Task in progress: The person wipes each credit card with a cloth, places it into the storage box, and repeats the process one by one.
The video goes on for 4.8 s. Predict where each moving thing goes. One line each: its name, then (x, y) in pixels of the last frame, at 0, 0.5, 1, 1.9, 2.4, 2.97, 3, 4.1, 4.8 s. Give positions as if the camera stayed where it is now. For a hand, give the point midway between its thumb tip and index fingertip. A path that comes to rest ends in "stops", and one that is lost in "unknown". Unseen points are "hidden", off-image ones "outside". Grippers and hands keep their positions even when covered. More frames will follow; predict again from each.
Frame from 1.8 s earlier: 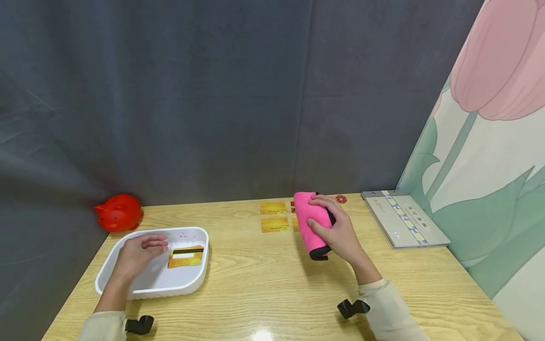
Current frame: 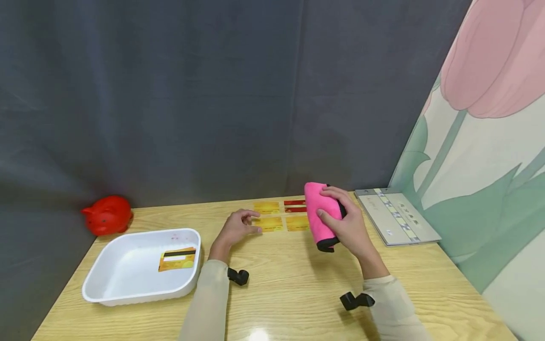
pink cloth with black trim: (321, 216) (320, 217) (320, 217) (319, 217) (320, 217) (318, 217) (318, 217) (289, 233) (281, 241)
gold credit card: (270, 224) (270, 224) (270, 225) (265, 223) (266, 218) (273, 214) (273, 214) (262, 219) (256, 222)
right hand: (326, 202) (324, 203) (324, 204) (323, 203) (324, 204) (321, 203) (320, 204) (289, 224) (280, 232)

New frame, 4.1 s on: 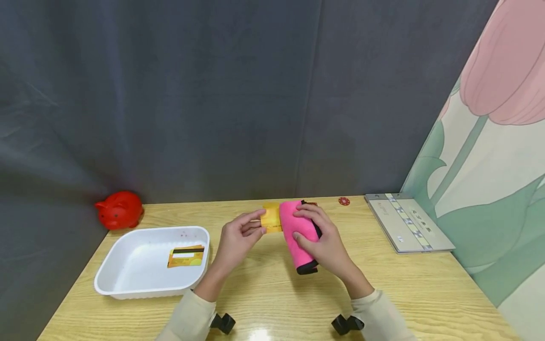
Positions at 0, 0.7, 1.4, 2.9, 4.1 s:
pink cloth with black trim: (298, 236) (290, 244) (316, 227) hidden (317, 225)
left hand: (273, 221) (275, 221) (271, 222) (257, 214) (264, 218)
right hand: (299, 226) (290, 234) (317, 216) unknown

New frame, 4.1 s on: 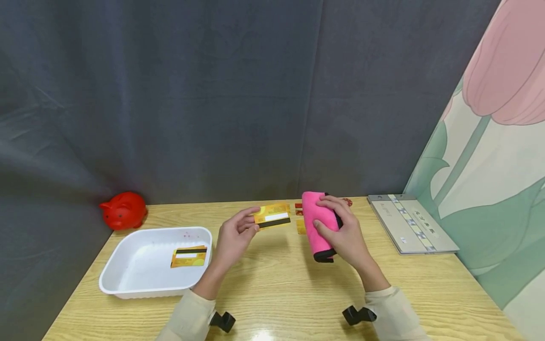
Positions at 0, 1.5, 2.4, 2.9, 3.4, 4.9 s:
pink cloth with black trim: (319, 225) (307, 235) (320, 228) (322, 226) (323, 226) (318, 228)
gold credit card: (272, 216) (279, 223) (267, 212) (216, 216) (185, 229) (191, 247)
left hand: (266, 218) (277, 224) (260, 213) (206, 217) (177, 226) (186, 239)
right hand: (321, 214) (307, 224) (322, 215) (325, 213) (326, 214) (321, 216)

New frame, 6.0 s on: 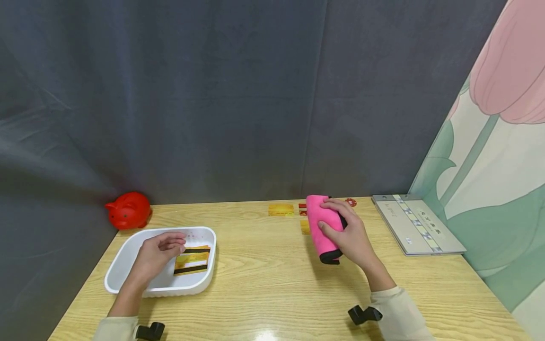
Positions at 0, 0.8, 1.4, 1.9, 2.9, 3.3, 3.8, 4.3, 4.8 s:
pink cloth with black trim: (324, 228) (344, 219) (354, 217) (352, 217) (351, 217) (347, 217) (323, 217) (318, 223) (301, 236)
gold credit card: (305, 226) (305, 226) (305, 226) (305, 226) (319, 234) (307, 226) (277, 220) stops
left hand: (192, 241) (282, 228) (312, 227) (312, 228) (308, 229) (294, 217) (269, 218) (270, 219) (277, 223)
right hand: (326, 215) (348, 205) (359, 202) (356, 202) (356, 203) (351, 203) (327, 205) (320, 213) (301, 227)

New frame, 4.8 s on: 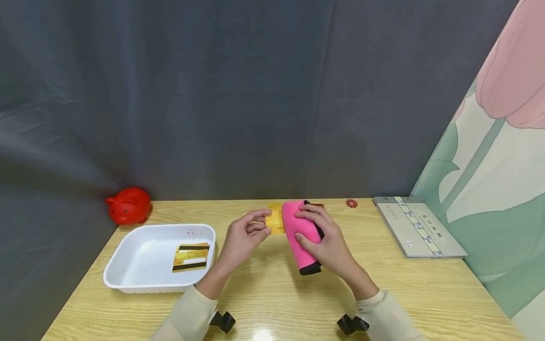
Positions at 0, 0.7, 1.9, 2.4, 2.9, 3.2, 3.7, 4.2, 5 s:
pink cloth with black trim: (301, 236) (297, 240) (317, 228) (317, 228) (319, 227) (319, 227) (315, 228) (300, 239) (300, 242)
gold credit card: (275, 222) (273, 222) (275, 215) (275, 223) (269, 217) (269, 211) (278, 218) (275, 223) (275, 225)
left hand: (278, 223) (278, 222) (269, 218) (268, 222) (262, 211) (262, 215) (273, 221) (279, 224) (280, 225)
right hand: (301, 227) (297, 231) (318, 217) (320, 217) (321, 217) (321, 216) (316, 218) (299, 231) (299, 232)

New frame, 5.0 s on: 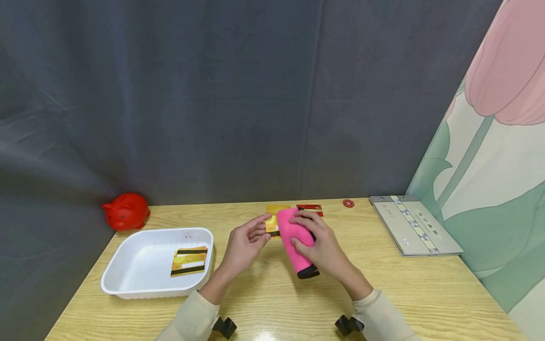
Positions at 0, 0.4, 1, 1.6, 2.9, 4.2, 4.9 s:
pink cloth with black trim: (297, 242) (312, 232) (315, 229) (317, 228) (316, 229) (315, 231) (324, 225)
gold credit card: (272, 225) (280, 224) (273, 217) (268, 216) (182, 238) (193, 251) (191, 260)
left hand: (278, 226) (276, 225) (269, 222) (259, 218) (173, 236) (186, 242) (202, 236)
right hand: (296, 232) (313, 221) (318, 216) (319, 216) (318, 217) (317, 218) (326, 213)

